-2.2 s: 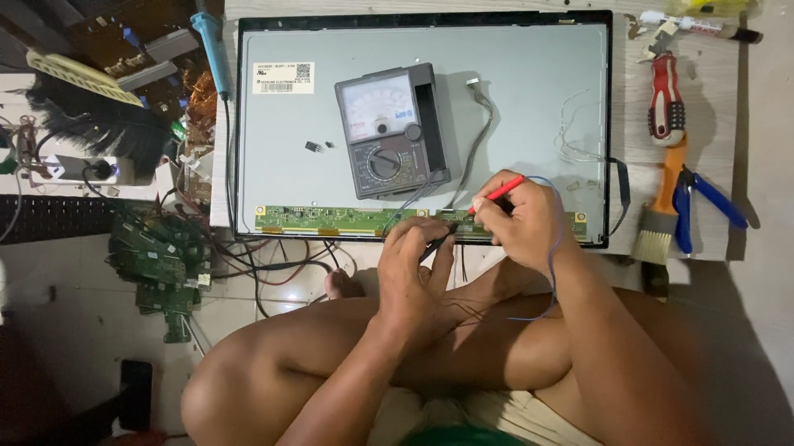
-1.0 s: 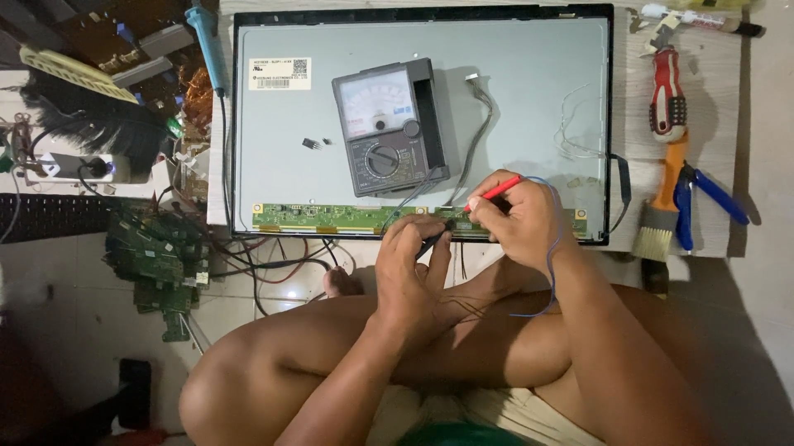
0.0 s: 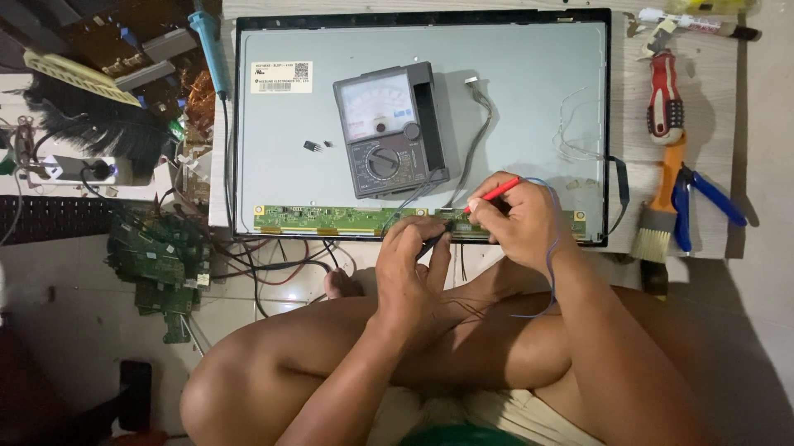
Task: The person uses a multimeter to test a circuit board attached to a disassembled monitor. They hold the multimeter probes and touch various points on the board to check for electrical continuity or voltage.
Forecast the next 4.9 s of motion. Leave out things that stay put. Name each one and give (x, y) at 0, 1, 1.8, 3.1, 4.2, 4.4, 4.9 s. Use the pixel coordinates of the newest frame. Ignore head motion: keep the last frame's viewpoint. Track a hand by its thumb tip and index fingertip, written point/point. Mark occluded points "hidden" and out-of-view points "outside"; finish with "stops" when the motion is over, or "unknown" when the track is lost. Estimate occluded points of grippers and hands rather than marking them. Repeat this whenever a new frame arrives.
red multimeter probe: (493, 193) (494, 192) (637, 164) (618, 178) (561, 195) (509, 200) (405, 203)
black multimeter probe: (429, 243) (429, 244) (441, 252) (352, 259) (319, 262) (294, 257) (305, 238)
left hand: (445, 233)/(440, 232) (447, 236)/(440, 234) (461, 247)/(456, 242) (363, 251)/(364, 244) (340, 250)/(326, 243) (311, 247)/(294, 242) (317, 225)/(313, 224)
right hand: (480, 208)/(475, 205) (478, 207)/(474, 206) (601, 161)/(592, 166) (593, 181)/(590, 179) (532, 199)/(528, 194) (482, 203)/(476, 200) (378, 202)/(370, 196)

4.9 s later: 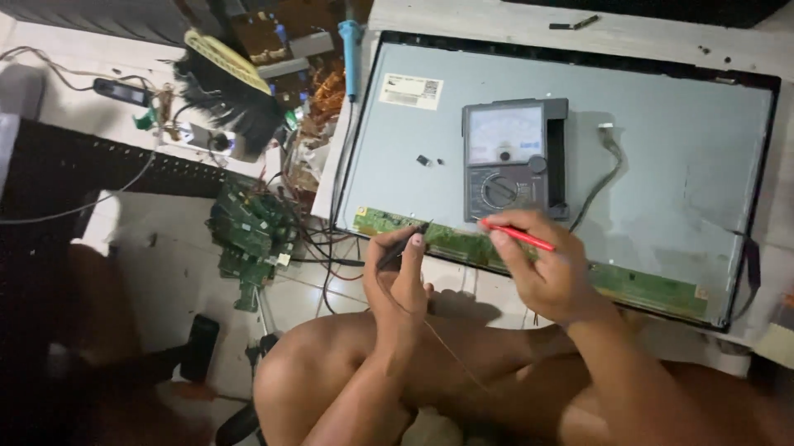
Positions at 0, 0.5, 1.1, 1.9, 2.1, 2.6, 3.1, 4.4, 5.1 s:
red multimeter probe: (519, 235) (519, 260) (570, 292) (591, 287) (578, 291) (550, 262) (565, 248) (506, 264) (506, 264)
black multimeter probe: (402, 245) (346, 226) (342, 220) (349, 234) (356, 248) (445, 251) (425, 236) (435, 257) (434, 257)
gray analog multimeter: (512, 161) (529, 146) (530, 151) (570, 158) stops
monitor panel with green circuit board: (550, 171) (550, 171) (538, 165) (564, 173) (585, 170) stops
left hand: (418, 236)/(411, 233) (355, 219)/(349, 212) (346, 206)/(347, 185) (350, 220)/(359, 204) (361, 237)/(371, 218) (458, 249)/(461, 227) (436, 239)/(437, 229) (458, 251)/(448, 245) (456, 252)/(449, 249)
right hand: (490, 228)/(482, 220) (496, 250)/(485, 241) (548, 283)/(535, 268) (567, 277)/(553, 260) (542, 282)/(535, 263) (526, 256)/(523, 245) (546, 244)/(545, 236) (488, 258)/(483, 254) (490, 257)/(483, 257)

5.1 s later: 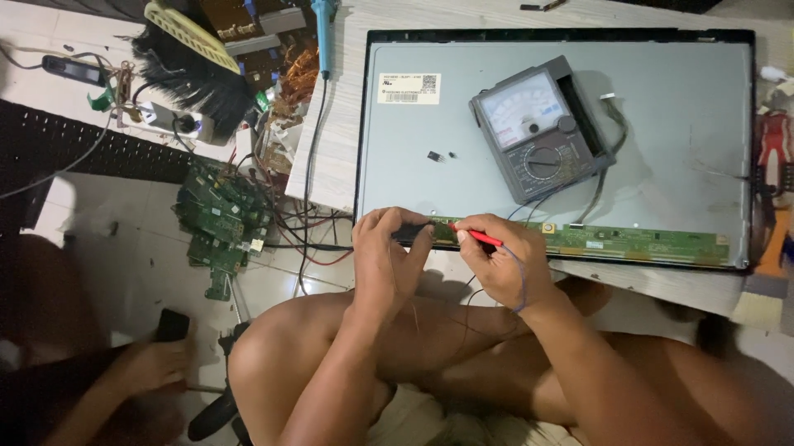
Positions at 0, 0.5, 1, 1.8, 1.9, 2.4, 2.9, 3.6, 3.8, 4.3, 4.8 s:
red multimeter probe: (478, 235) (479, 237) (477, 233) (475, 240) (475, 239) (448, 278) (458, 305) (346, 300) (374, 249) (399, 223) (405, 236)
black multimeter probe: (408, 233) (409, 232) (408, 228) (404, 222) (403, 220) (422, 232) (479, 270) (567, 271) (515, 255) (479, 238) (482, 243)
left hand: (429, 227)/(422, 224) (430, 229)/(423, 225) (429, 229)/(422, 225) (430, 211)/(415, 209) (426, 208)/(415, 206) (441, 232)/(447, 220) (480, 286)/(475, 256) (369, 299)/(395, 245) (402, 254)/(413, 233) (420, 224)/(423, 207) (423, 240)/(422, 229)
right hand: (462, 229)/(456, 230) (465, 229)/(458, 229) (463, 231)/(458, 228) (456, 233)/(455, 230) (457, 234)/(458, 229) (440, 269)/(446, 250) (472, 273)/(475, 248) (523, 252)/(530, 252) (487, 248)/(494, 239) (458, 230)/(460, 223) (460, 233)/(459, 228)

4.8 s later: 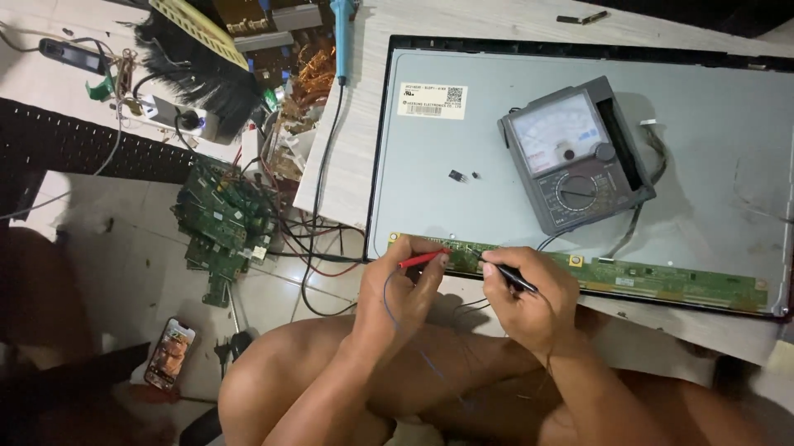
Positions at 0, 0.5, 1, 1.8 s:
right hand: (485, 260)/(484, 254) (476, 258)/(479, 246) (482, 262)/(490, 260) (459, 281)/(475, 257)

